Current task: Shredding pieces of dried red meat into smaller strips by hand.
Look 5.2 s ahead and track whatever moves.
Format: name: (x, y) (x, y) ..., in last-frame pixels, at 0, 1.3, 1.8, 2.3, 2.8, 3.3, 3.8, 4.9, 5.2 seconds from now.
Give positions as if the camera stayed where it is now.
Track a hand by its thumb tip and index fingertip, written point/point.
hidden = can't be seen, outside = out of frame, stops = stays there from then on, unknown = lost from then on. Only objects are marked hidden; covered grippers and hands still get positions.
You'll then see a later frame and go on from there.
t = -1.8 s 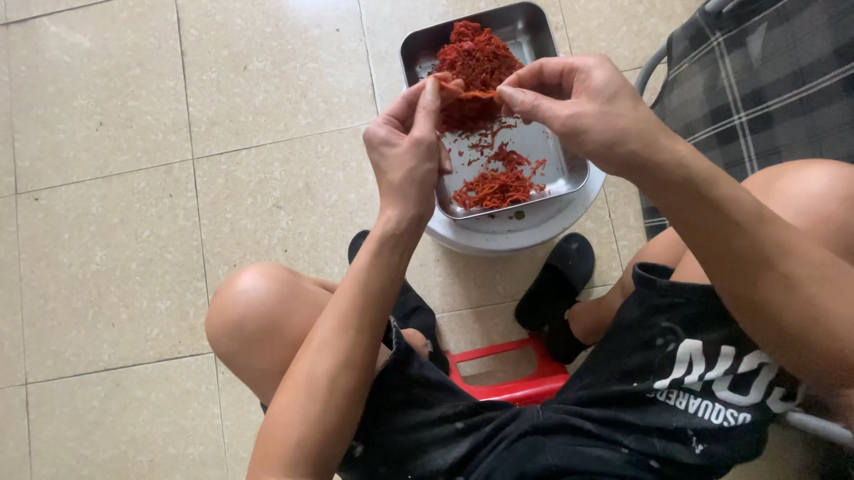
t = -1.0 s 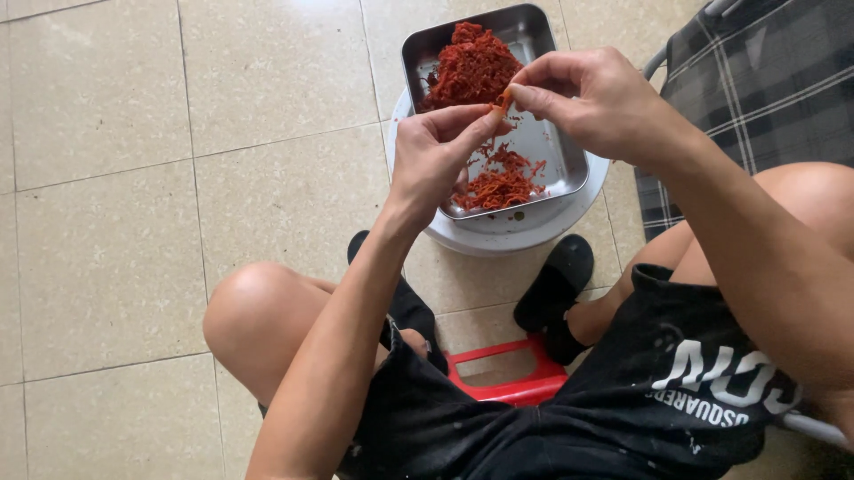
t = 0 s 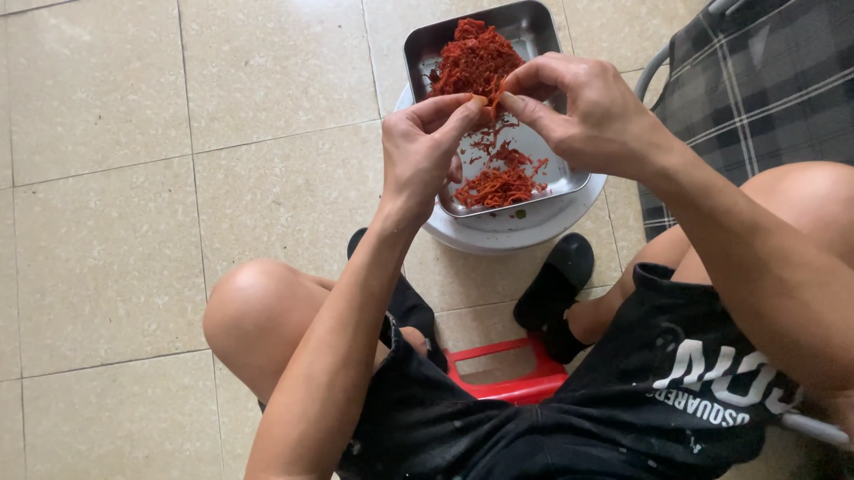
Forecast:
piece of dried red meat: (490, 104) (486, 103) (477, 105) (485, 100) (491, 100) (495, 104) hidden (458, 150) (478, 123)
left hand: (472, 107)/(477, 101) (483, 122)/(483, 104) (463, 110)/(472, 102) (483, 118)/(486, 107) (487, 112)/(489, 102) (491, 117)/(493, 108) (487, 123)/(487, 139) (446, 104)/(474, 114) (471, 106)/(495, 104)
right hand: (511, 105)/(506, 95) (498, 118)/(495, 113) (509, 122)/(525, 109) (497, 116)/(497, 111) (504, 97)/(501, 93) (505, 98)/(500, 90) (518, 105)/(517, 95) (504, 133)/(500, 124) (487, 137)/(475, 113)

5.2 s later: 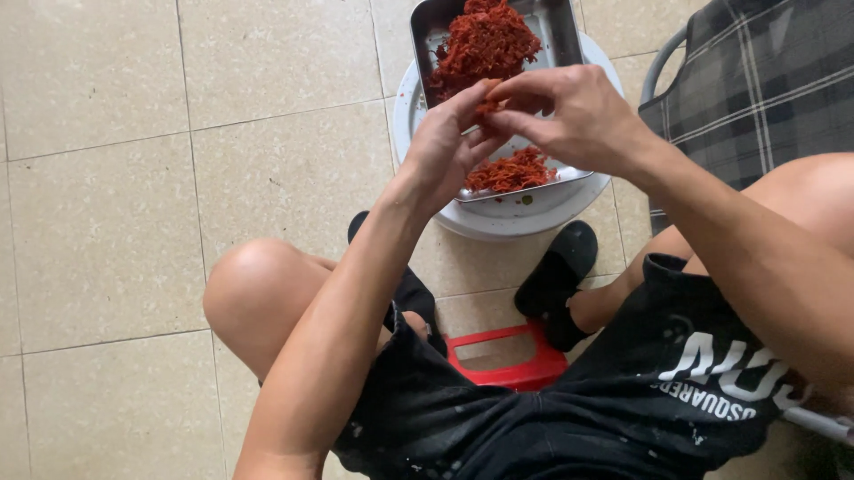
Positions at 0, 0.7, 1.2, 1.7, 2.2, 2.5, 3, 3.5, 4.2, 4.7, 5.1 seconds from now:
piece of dried red meat: (488, 107) (493, 92) (491, 89) (499, 96) (500, 88) (504, 90) (507, 95) (505, 103) (502, 113) (523, 94) (648, 99)
left hand: (481, 89)/(506, 88) (479, 81)/(494, 91) (464, 81)/(475, 91) (492, 81)/(492, 79) (491, 98)/(504, 88) (498, 95)/(513, 100) (500, 101)/(505, 98) (512, 123)/(491, 139) (495, 108)/(493, 74) (518, 104)/(522, 100) (660, 102)/(677, 89)
right hand: (497, 122)/(485, 97) (514, 89)/(510, 79) (525, 64)/(530, 76) (530, 62)/(532, 71) (539, 76)/(536, 69) (520, 96)/(515, 86) (529, 77)/(529, 70) (529, 115)/(536, 99) (512, 98)/(517, 101) (543, 93)/(539, 84) unknown

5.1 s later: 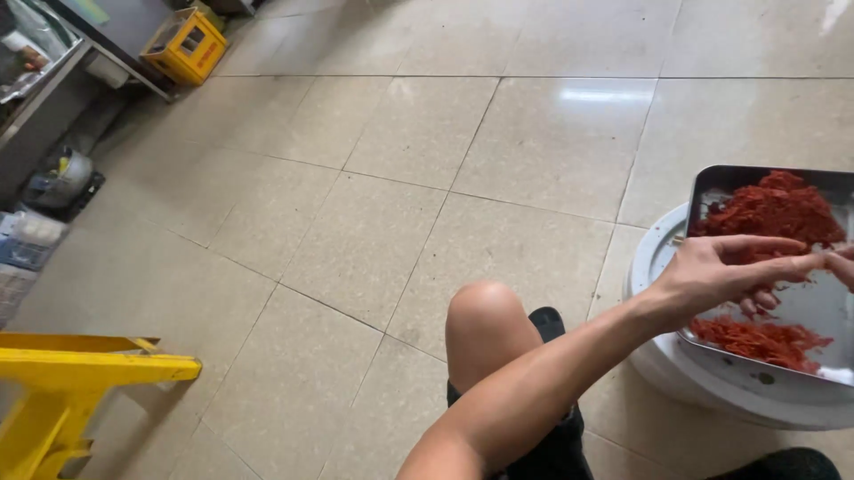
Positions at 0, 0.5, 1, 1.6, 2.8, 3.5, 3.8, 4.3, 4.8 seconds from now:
piece of dried red meat: (774, 256) (619, 202) (648, 212) (640, 216) (666, 228) (649, 262) (642, 255) (666, 244) (645, 255)
left hand: (791, 263)/(802, 253) (610, 186)/(617, 196) (638, 209)/(644, 198) (633, 209)/(634, 180) (674, 232)/(675, 225) (656, 261)/(658, 267) (641, 262)/(642, 265) (662, 254)/(663, 249) (650, 240)/(643, 253)

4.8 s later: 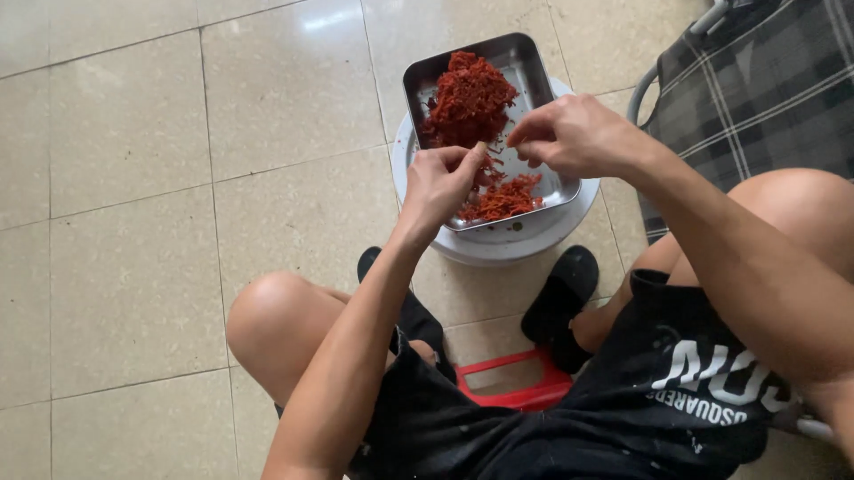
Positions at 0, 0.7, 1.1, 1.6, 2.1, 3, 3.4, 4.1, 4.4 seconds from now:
piece of dried red meat: (487, 167) (481, 120) (483, 131) (475, 129) (477, 150) (470, 145) (467, 144) (467, 127) (473, 127)
left hand: (484, 151)/(487, 165) (462, 151)/(473, 110) (480, 145)/(486, 132) (463, 132)/(479, 128) (466, 140)/(482, 149) (459, 169)/(465, 147) (453, 146)/(459, 105) (449, 142)/(457, 118) (460, 131)/(465, 119)
right hand: (525, 152)/(516, 152) (497, 118)/(498, 117) (504, 126)/(501, 122) (502, 145)/(508, 134) (501, 125)/(501, 118) (499, 180)/(500, 194) (476, 162)/(474, 140) (496, 112)/(493, 109) (503, 142)/(491, 130)

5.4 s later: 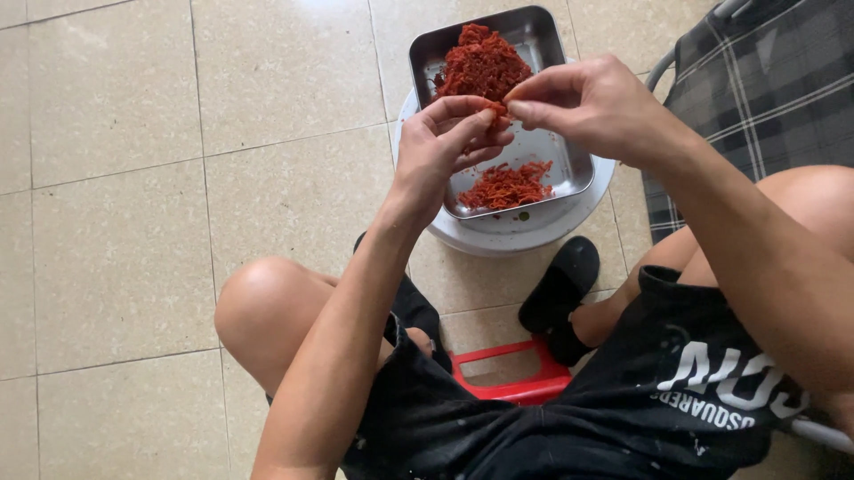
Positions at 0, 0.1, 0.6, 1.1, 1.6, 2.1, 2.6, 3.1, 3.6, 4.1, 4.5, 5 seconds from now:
piece of dried red meat: (496, 116) (497, 118) (480, 124) (504, 114) (504, 108) (499, 104) (492, 106) (499, 110) (496, 141) (507, 126) (499, 124) (500, 123)
left hand: (486, 115)/(492, 108) (490, 115)/(494, 109) (467, 107)/(494, 107) (497, 122)/(504, 115) (494, 112)/(502, 116) (487, 112)/(498, 104) (479, 106)/(493, 114) (495, 116)/(497, 109) (487, 126)/(507, 144) (492, 136)/(513, 122) (483, 131)/(505, 125) (490, 131)/(501, 129)
right hand: (521, 117)/(512, 105) (507, 113)/(509, 112) (523, 94)/(524, 97) (513, 106)/(516, 102) (519, 102)/(520, 98) (514, 94)/(508, 95) (508, 110)/(501, 101) (515, 108)/(512, 105) (536, 130)/(531, 124) (511, 106)/(515, 99) (512, 92)/(515, 103) (531, 77)/(531, 98)

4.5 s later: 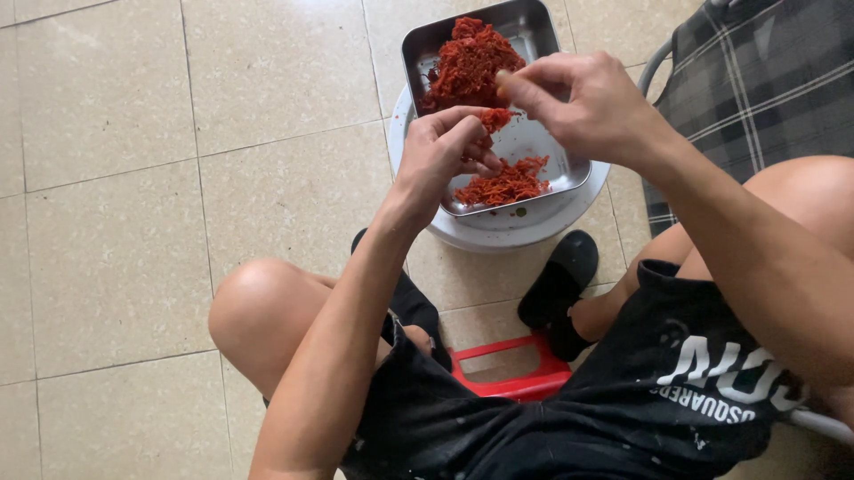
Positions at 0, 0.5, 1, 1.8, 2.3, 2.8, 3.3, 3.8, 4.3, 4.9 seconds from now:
left hand: (476, 127)/(498, 121) (483, 127)/(494, 126) (471, 126)/(487, 129) (496, 125)/(499, 117) (488, 140)/(483, 140) (479, 167)/(475, 169) (464, 162)/(468, 159) (451, 147)/(454, 162) (480, 132)/(480, 132) (480, 110)/(487, 100)
right hand: (504, 88)/(508, 99) (523, 72)/(524, 93) (522, 74)/(532, 81) (508, 94)/(513, 101) (532, 129)/(523, 118) (517, 137)/(501, 123) (482, 158)/(480, 147) (521, 159)/(516, 154) (521, 151)/(505, 170) (500, 130)/(497, 114)

